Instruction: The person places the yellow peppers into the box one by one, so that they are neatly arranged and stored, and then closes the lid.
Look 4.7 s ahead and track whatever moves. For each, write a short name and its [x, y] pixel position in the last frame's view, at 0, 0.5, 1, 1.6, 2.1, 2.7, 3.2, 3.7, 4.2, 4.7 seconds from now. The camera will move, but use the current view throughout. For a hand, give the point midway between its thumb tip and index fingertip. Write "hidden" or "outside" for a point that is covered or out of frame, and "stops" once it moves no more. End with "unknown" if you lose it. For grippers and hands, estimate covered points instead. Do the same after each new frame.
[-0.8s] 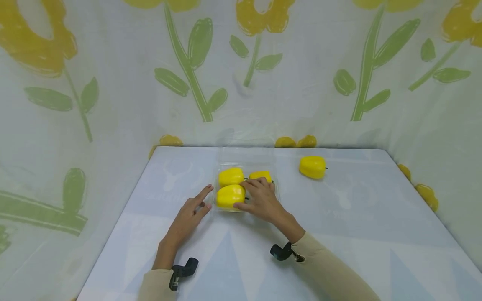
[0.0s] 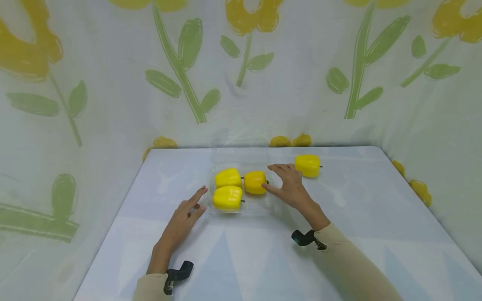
yellow bell pepper: [307, 166] [307, 166] [307, 166] [307, 166] [308, 165] [309, 167] [306, 169] [300, 173] [291, 176] [283, 180]
right hand: [264, 178] [285, 170] [305, 163] [314, 163] [311, 163] [311, 165] [309, 167] [303, 172] [293, 176] [285, 180]

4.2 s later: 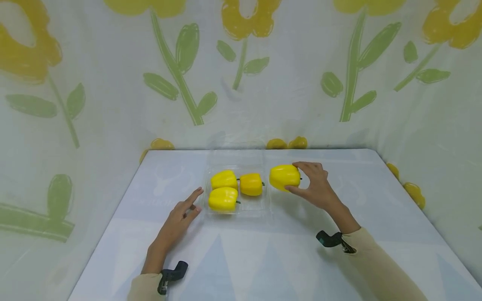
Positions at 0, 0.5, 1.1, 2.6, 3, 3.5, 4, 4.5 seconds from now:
yellow bell pepper: [285, 177] [277, 181] [261, 185] [253, 195] [252, 197] stops
right hand: [288, 177] [280, 181] [264, 185] [256, 193] [254, 195] [252, 197] [253, 198] [255, 195]

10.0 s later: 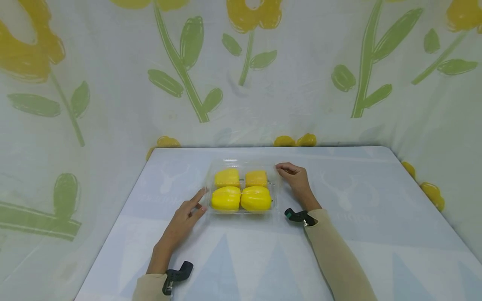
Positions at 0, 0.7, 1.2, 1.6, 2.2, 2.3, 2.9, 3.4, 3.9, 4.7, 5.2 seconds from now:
right hand: [276, 168] [275, 170] [274, 171] [278, 174] [278, 189] [279, 191] [279, 204] [275, 212] [274, 214] [276, 206] [278, 199]

